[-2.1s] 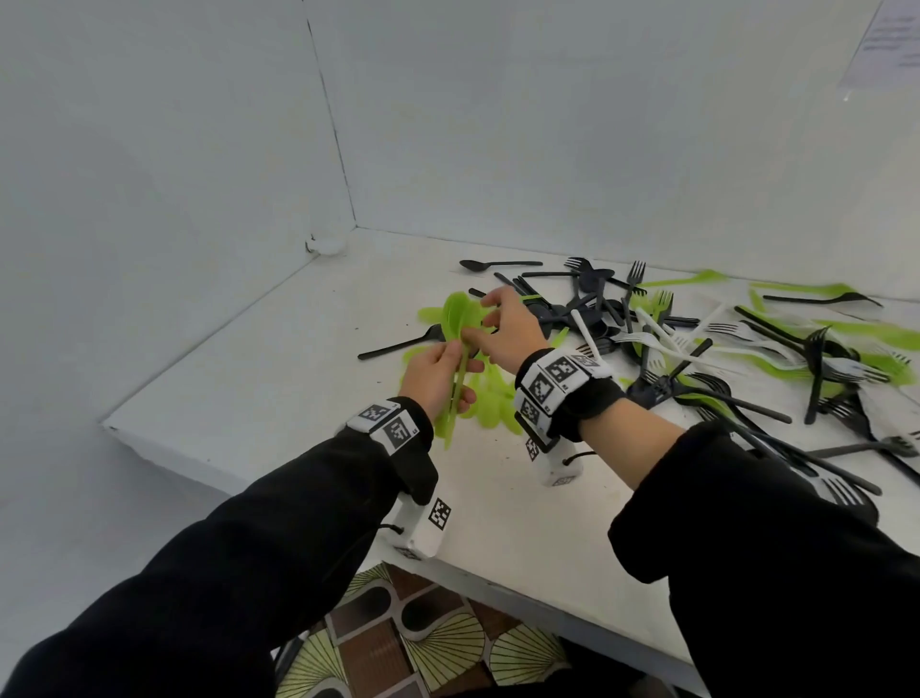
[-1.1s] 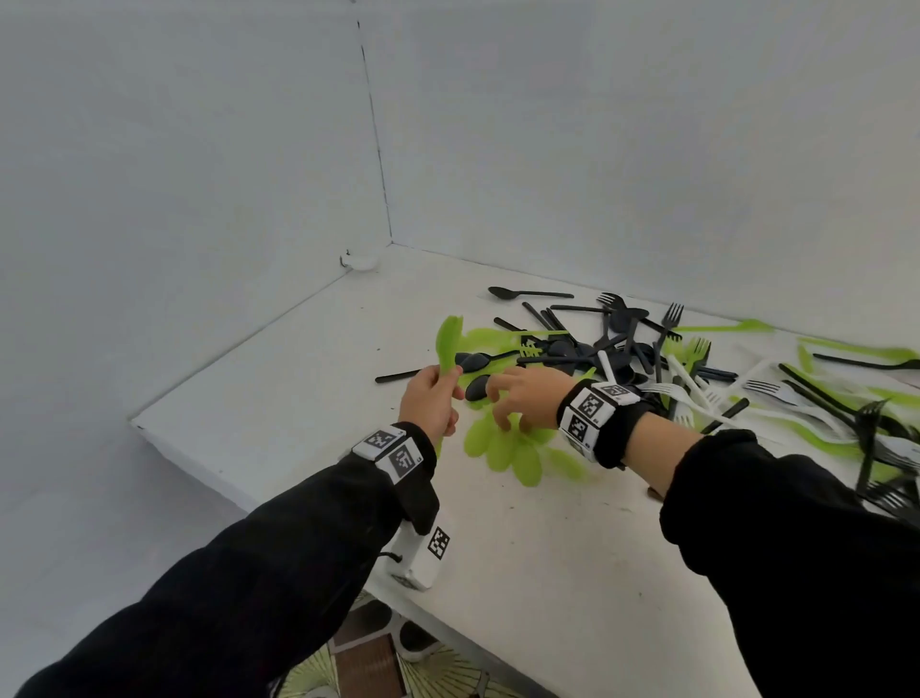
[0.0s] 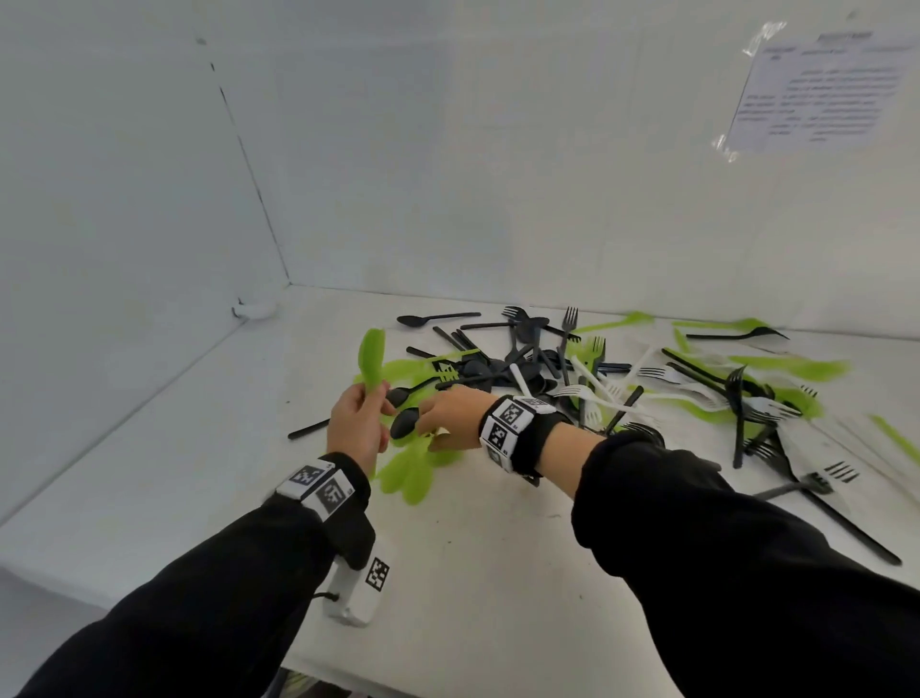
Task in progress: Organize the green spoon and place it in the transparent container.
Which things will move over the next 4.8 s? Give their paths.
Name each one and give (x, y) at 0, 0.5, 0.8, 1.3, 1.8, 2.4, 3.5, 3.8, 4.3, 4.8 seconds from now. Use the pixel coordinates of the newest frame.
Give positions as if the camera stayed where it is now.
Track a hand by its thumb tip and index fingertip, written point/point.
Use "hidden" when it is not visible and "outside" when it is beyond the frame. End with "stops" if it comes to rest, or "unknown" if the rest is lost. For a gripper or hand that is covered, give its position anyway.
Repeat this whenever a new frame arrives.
stack of green plastic spoons: (371, 377) (334, 366) (340, 368) (357, 359) (395, 363) (500, 387) (557, 404) (554, 413) (558, 416) (563, 422)
left hand: (379, 381)/(390, 388) (344, 369)/(353, 375) (350, 371)/(360, 375) (365, 365)/(375, 368) (405, 369)/(414, 374) (501, 380)/(516, 379) (561, 407)/(574, 396) (561, 414)/(568, 402) (563, 416)/(571, 402) (562, 426)/(570, 413)
right hand: (427, 443)/(416, 428) (437, 469)/(403, 424) (429, 467)/(409, 437) (422, 360)/(430, 348) (464, 431)/(476, 420) (505, 363)/(505, 377) (570, 395)/(561, 405) (564, 395)/(562, 401) (573, 401)/(564, 410) (568, 405)/(577, 399)

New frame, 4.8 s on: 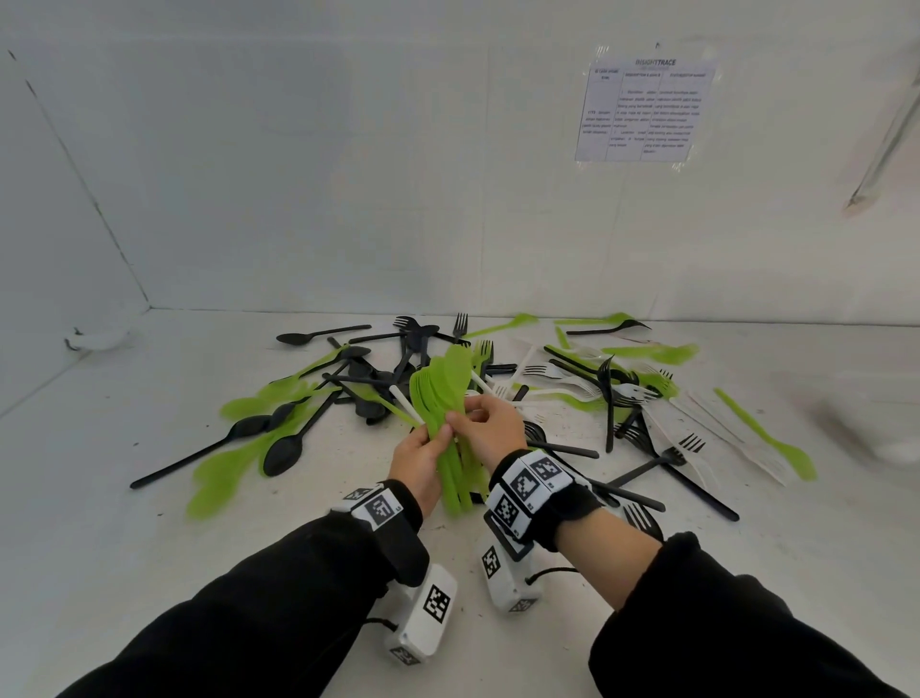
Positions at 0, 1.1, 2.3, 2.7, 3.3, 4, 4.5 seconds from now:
stack of green plastic spoons: (446, 429) (394, 421) (361, 419) (362, 421) (267, 398) (252, 393) (241, 398)
left hand: (445, 433)/(453, 419) (395, 420)/(407, 409) (367, 412)/(381, 406) (363, 413)/(377, 402) (271, 388)/(284, 395) (257, 386)/(269, 384) (246, 391)/(256, 390)
right hand: (448, 410)/(459, 403) (401, 409)/(404, 406) (374, 405)/(376, 406) (365, 397)/(375, 389) (297, 412)/(294, 430) (292, 389)/(296, 379) (309, 360)/(318, 351)

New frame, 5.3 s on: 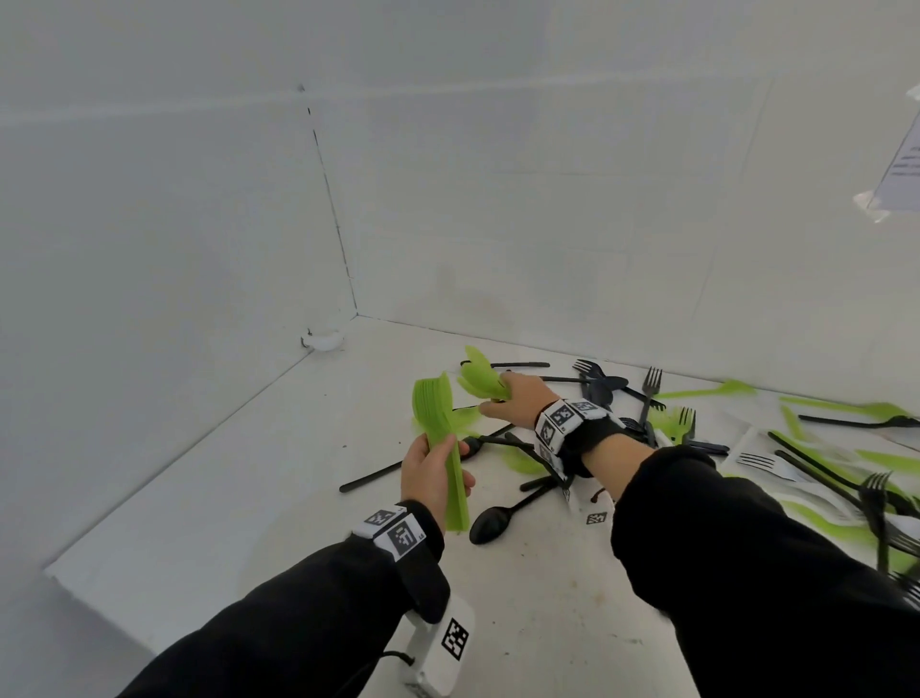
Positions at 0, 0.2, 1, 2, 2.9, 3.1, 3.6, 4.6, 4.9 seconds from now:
stack of green plastic spoons: (444, 446) (444, 447) (459, 435) (566, 477) (612, 517) (600, 507) (541, 475) (504, 464) (500, 467)
left hand: (451, 438)/(458, 440) (450, 439)/(458, 439) (465, 428)/(473, 427) (581, 469)/(587, 465) (630, 517)/(618, 497) (619, 509)/(612, 490) (558, 479)/(561, 464) (524, 459)/(524, 451) (521, 461)/(520, 453)
right hand: (482, 403)/(498, 403) (471, 417)/(480, 421) (494, 372)/(498, 388) (598, 454)/(604, 463) (647, 494)/(641, 472) (631, 499)/(620, 486) (568, 460)/(557, 457) (530, 370)/(522, 373) (560, 467)/(558, 457)

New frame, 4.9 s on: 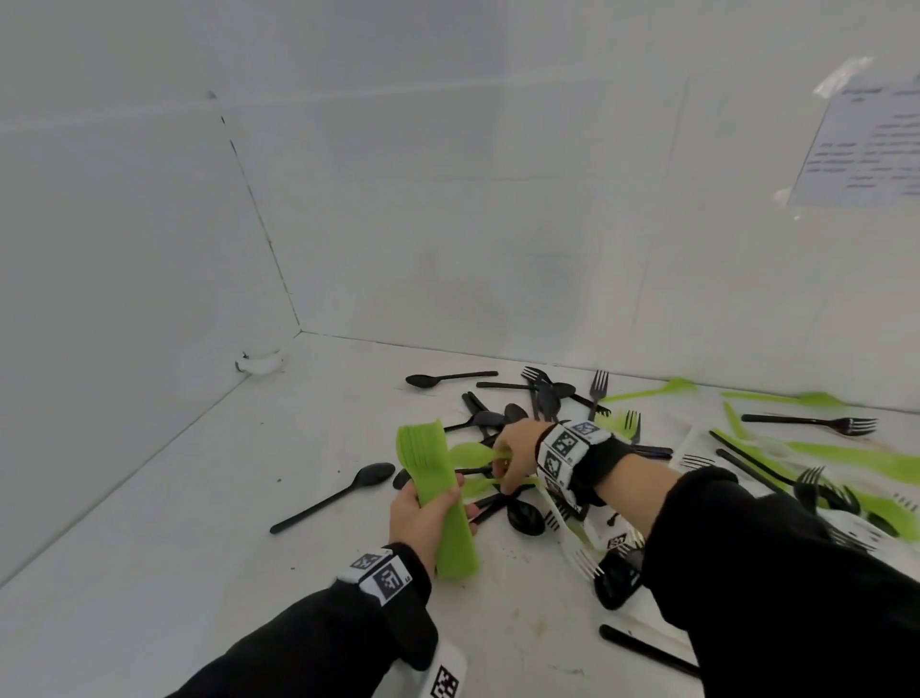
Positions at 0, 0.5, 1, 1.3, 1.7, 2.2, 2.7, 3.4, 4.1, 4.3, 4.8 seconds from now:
stack of green plastic spoons: (437, 495) (468, 503) (506, 521) (476, 531) (476, 533) (540, 532) (716, 561) (751, 594) outside outside outside
left hand: (459, 486)/(457, 478) (490, 495)/(487, 489) (524, 519)/(521, 502) (503, 528)/(497, 516) (510, 528)/(491, 512) (573, 533)/(556, 512) (757, 563)/(732, 543) (793, 593)/(764, 570) outside outside outside
right hand: (502, 487)/(502, 475) (530, 447)/(517, 455) (532, 507)/(527, 488) (510, 537)/(495, 511) (604, 545)/(622, 511) (591, 549)/(572, 531) (807, 564)/(784, 528) (860, 600)/(819, 583) outside outside outside

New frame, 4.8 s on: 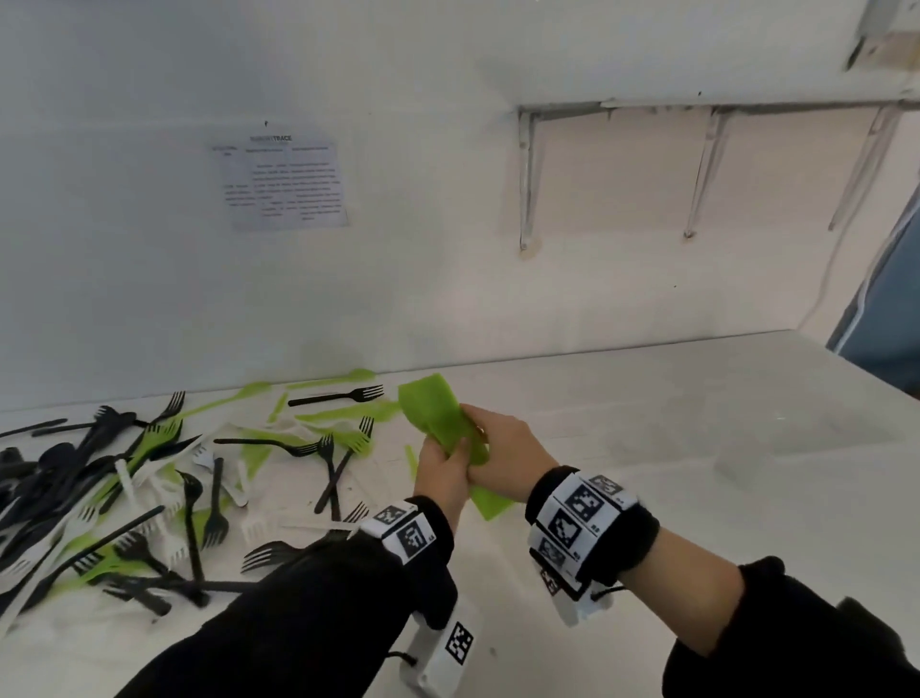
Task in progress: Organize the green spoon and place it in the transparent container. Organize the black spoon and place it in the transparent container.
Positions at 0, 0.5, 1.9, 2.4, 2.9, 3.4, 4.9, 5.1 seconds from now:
stack of green plastic spoons: (453, 439) (532, 403) (554, 446) (535, 446) (526, 446) (528, 447) hidden hidden
left hand: (465, 438)/(470, 423) (497, 416)/(514, 377) (549, 476)/(476, 415) (542, 494)/(477, 417) (542, 494)/(478, 418) (540, 497)/(476, 418) outside outside
right hand: (467, 461)/(451, 414) (532, 390)/(538, 381) (578, 454)/(571, 436) (559, 454)/(543, 432) (541, 459)/(530, 434) (533, 454)/(518, 435) (170, 484)/(166, 493) (102, 518)/(106, 525)

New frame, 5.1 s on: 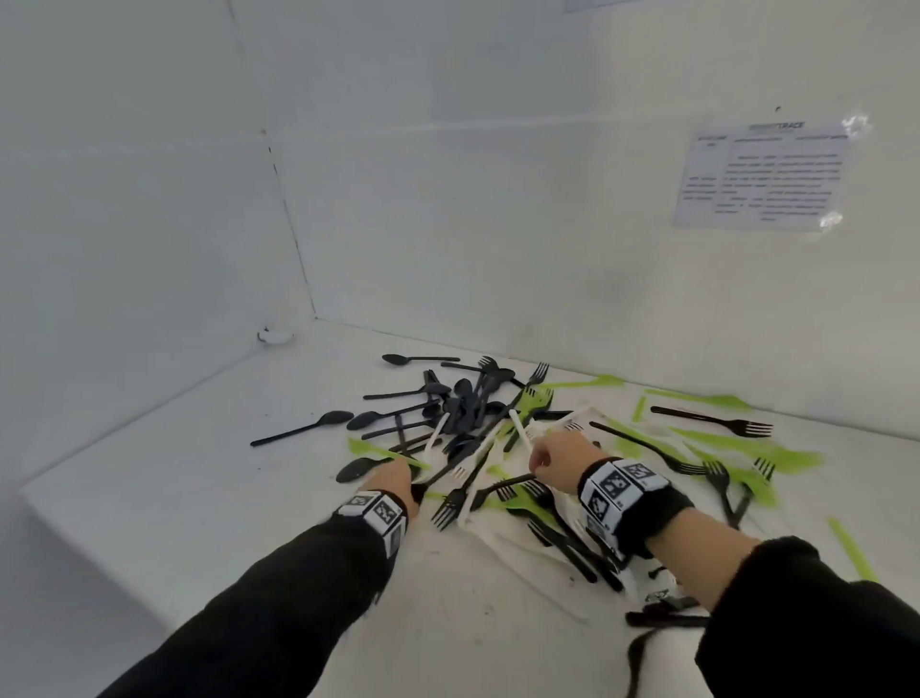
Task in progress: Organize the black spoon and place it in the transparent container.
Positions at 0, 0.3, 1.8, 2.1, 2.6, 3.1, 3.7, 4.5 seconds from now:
bunch of black plastic spoons: hidden (417, 393) (394, 409) (375, 415) (367, 442) (362, 387) (409, 413) (401, 437)
left hand: (420, 490)/(404, 473) (406, 410)/(405, 406) (397, 400)/(415, 400) (369, 398)/(383, 405) (376, 469)/(351, 439) (385, 399)/(373, 394) (406, 403)/(416, 405) (405, 437)/(413, 437)
right hand: (536, 463)/(530, 468) (485, 448)/(468, 447) (396, 418)/(396, 413) (472, 393)/(467, 396) (471, 387)/(478, 380) (420, 374)/(426, 372) (423, 409)/(429, 411) (429, 413)/(419, 411)

